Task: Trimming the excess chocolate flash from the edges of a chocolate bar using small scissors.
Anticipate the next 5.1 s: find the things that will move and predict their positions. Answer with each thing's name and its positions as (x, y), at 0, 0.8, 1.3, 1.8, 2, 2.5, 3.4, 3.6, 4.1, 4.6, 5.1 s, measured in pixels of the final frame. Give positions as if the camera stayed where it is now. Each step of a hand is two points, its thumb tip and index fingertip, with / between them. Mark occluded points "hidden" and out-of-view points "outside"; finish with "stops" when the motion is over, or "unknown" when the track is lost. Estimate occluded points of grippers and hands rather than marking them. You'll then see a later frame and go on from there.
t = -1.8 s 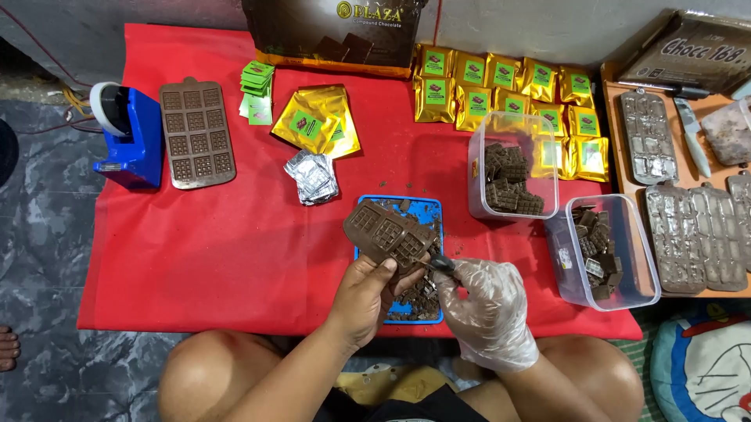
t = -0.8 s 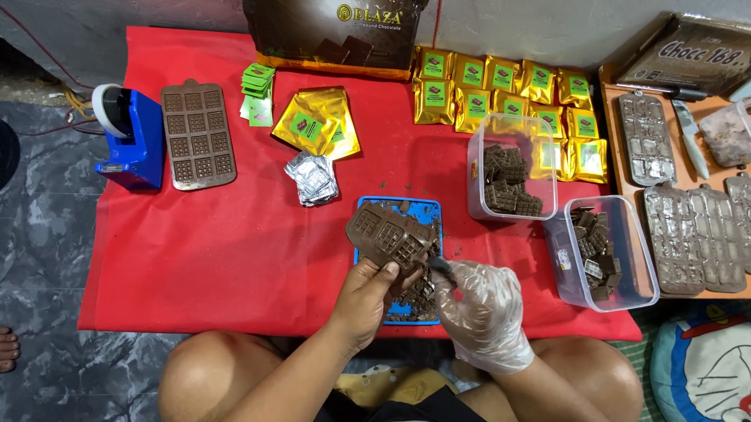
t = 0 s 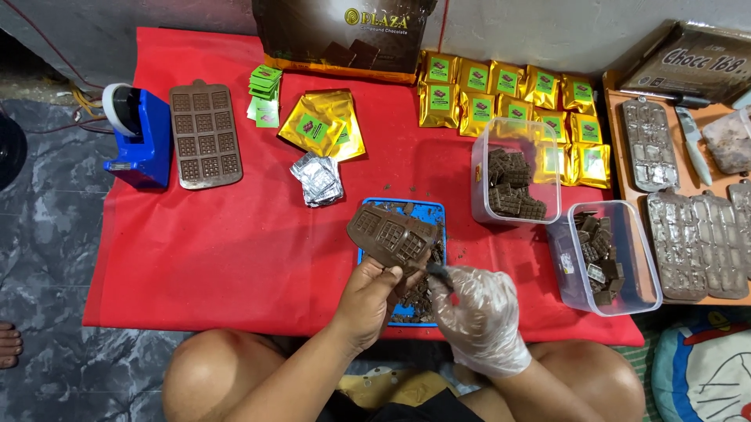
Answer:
brown silicone chocolate mold: (393, 239) (398, 240) (397, 238) (397, 241) (398, 241) (402, 240) (388, 239) (389, 235) (389, 233) (427, 262) (418, 243)
small black-handled scissors: (437, 272) (440, 260) (439, 266) (438, 267) (438, 265) (432, 272) (444, 238) (448, 242) (463, 246) (476, 254) (464, 247)
left hand: (403, 266)/(416, 245) (402, 270)/(401, 289) (402, 273)/(401, 289) (404, 272)/(404, 290) (406, 275)/(405, 292) (398, 278)/(418, 282) (383, 277)/(405, 270) (382, 281)/(406, 267) (383, 278)/(405, 267) (415, 295)/(446, 283) (376, 255)/(393, 234)
right hand: (437, 277)/(443, 270) (449, 269)/(453, 275) (441, 275)/(450, 266) (438, 275)/(453, 274) (439, 273)/(450, 279) (455, 266)/(448, 266) (463, 249)/(460, 238) (456, 245)/(462, 242) (482, 253)/(475, 244) (475, 249)/(469, 241) (446, 255)/(444, 256)

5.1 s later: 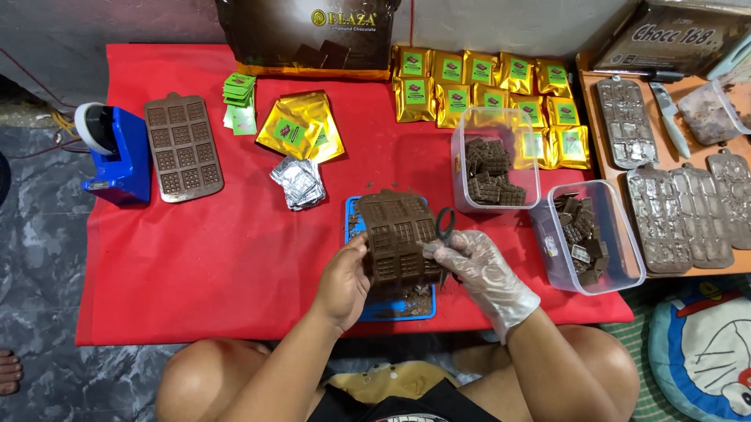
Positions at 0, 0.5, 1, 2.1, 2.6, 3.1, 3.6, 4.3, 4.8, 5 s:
brown silicone chocolate mold: (400, 238) (417, 268) (401, 263) (385, 250) (408, 255) (410, 242) stops
small black-handled scissors: (444, 239) (429, 252) (422, 262) (441, 246) (431, 248) (426, 251) stops
left hand: (360, 254)/(376, 231) (392, 268)/(392, 237) (379, 254)/(406, 251) (374, 248)/(392, 236) (398, 265)/(405, 232) (395, 264)/(405, 235) (395, 264)/(399, 233) (396, 274)/(400, 233) (399, 265)/(411, 238) (398, 266)/(409, 236)
right hand: (427, 248)/(425, 249) (427, 263)/(436, 259) (398, 262)/(404, 270) (428, 250)/(430, 242) (454, 253)/(434, 237) (440, 252)/(430, 245) (433, 252)/(433, 248) (426, 260)/(446, 273) (424, 258)/(435, 264) (426, 257)/(436, 267)

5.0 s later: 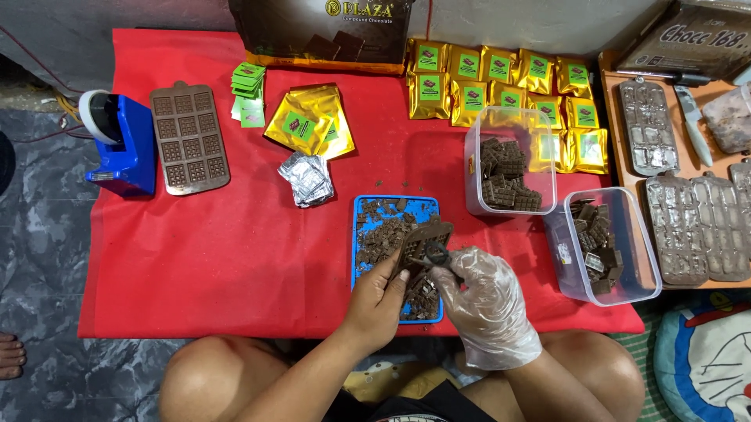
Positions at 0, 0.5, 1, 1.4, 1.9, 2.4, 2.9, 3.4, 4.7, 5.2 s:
brown silicone chocolate mold: (422, 247) (420, 247) (418, 250) (393, 257) (376, 267) (374, 264) (373, 268) (372, 268) (408, 267) (405, 268)
small black-handled scissors: (435, 258) (436, 257) (430, 259) (471, 234) (436, 231) (433, 224) (439, 229) (434, 223) (429, 260) (417, 271)
left hand: (409, 272)/(420, 241) (407, 272)/(419, 244) (405, 275)/(412, 240) (379, 257)/(387, 229) (370, 250)/(375, 220) (367, 250)/(372, 218) (365, 251)/(369, 219) (366, 252)/(375, 223) (400, 271)/(414, 249) (398, 272)/(412, 248)
right hand: (437, 264)/(448, 274) (442, 262)/(449, 266) (455, 265)/(451, 269) (460, 250)/(470, 251) (437, 221)/(457, 224) (433, 216)/(450, 217) (446, 229)/(454, 222) (453, 222)/(442, 214) (438, 254)/(425, 249) (444, 259)/(425, 259)

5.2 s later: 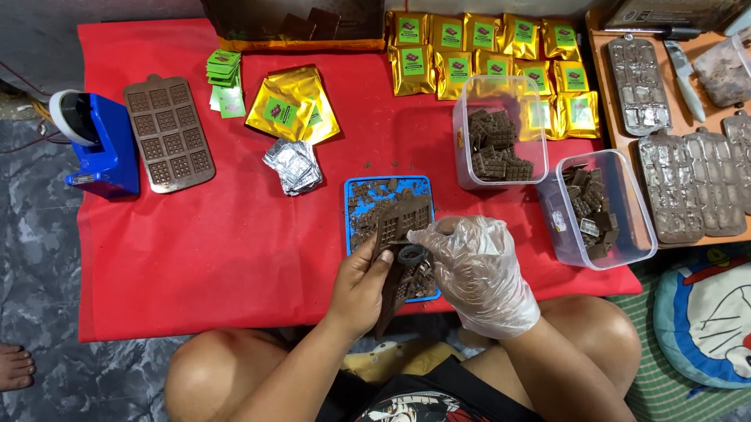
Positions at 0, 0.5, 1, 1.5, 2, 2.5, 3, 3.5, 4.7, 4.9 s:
brown silicone chocolate mold: (399, 249) (403, 255) (401, 249) (401, 235) (404, 236) (408, 273) (408, 271) (405, 270) (402, 263) (402, 261)
small black-handled scissors: (411, 251) (418, 245) (411, 256) (411, 251) (417, 254) (439, 232) stops
right hand: (437, 236)/(417, 238) (439, 241)/(425, 243) (435, 258)/(421, 241) (441, 235)/(430, 242) (450, 247)/(422, 239) (447, 235)/(441, 227) (453, 230)/(439, 224) (462, 235)/(439, 222) (464, 229)/(439, 225) (474, 226)/(433, 217)

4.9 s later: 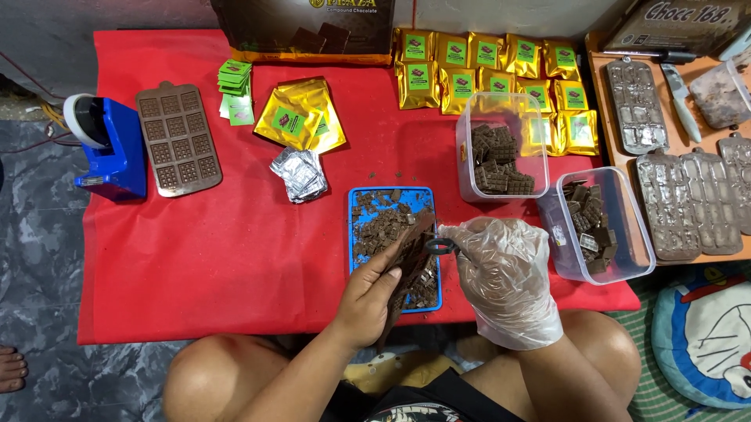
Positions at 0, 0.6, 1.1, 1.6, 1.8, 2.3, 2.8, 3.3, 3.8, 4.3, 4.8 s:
small black-handled scissors: (440, 246) (431, 252) (436, 248) (436, 248) (439, 250) (436, 250) (440, 244) (452, 238) (446, 255) (445, 251) (457, 244)
left hand: (400, 270)/(406, 236) (394, 268)/(403, 232) (398, 268)/(405, 233) (397, 268)/(404, 234) (397, 267)/(404, 232) (398, 268)/(404, 231) (396, 266)/(403, 231) (383, 258)/(393, 237) stops
right hand: (479, 236)/(439, 227) (467, 251)/(448, 251) (460, 251)/(458, 257) (452, 258)/(463, 265) (449, 262)/(464, 269) (446, 256)/(460, 269) (461, 254)/(450, 243) (451, 243)/(453, 236) (447, 252)/(436, 249) (460, 249)/(437, 245) (444, 253)/(435, 244)

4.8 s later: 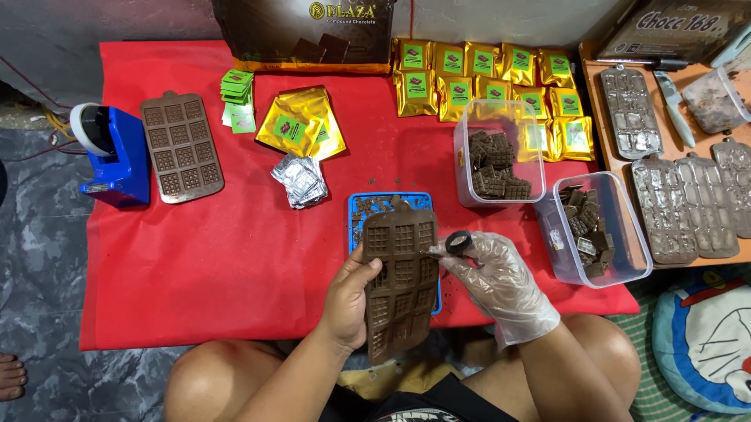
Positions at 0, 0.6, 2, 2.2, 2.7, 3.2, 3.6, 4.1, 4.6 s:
brown silicone chocolate mold: (400, 277) (398, 280) (392, 269) (393, 263) (397, 258) (399, 260) stops
small black-handled scissors: (454, 247) (465, 237) (443, 252) (443, 254) (441, 252) (441, 251) (442, 251) (437, 255) (437, 256)
left hand: (380, 261)/(391, 237) (385, 295)/(413, 274) (382, 293)/(402, 263) (389, 293)/(406, 262) (393, 291)/(389, 300) (396, 293)/(414, 260) (397, 292)/(407, 293) (397, 285)/(418, 276) (397, 287)/(416, 283)
right hand: (442, 257)/(433, 248) (455, 243)/(461, 236) (448, 257)/(448, 248) (452, 257)/(449, 250) (458, 257)/(442, 246) (460, 258)/(440, 245) (465, 249)/(443, 241) (462, 241)/(446, 238) (464, 229)/(455, 230)

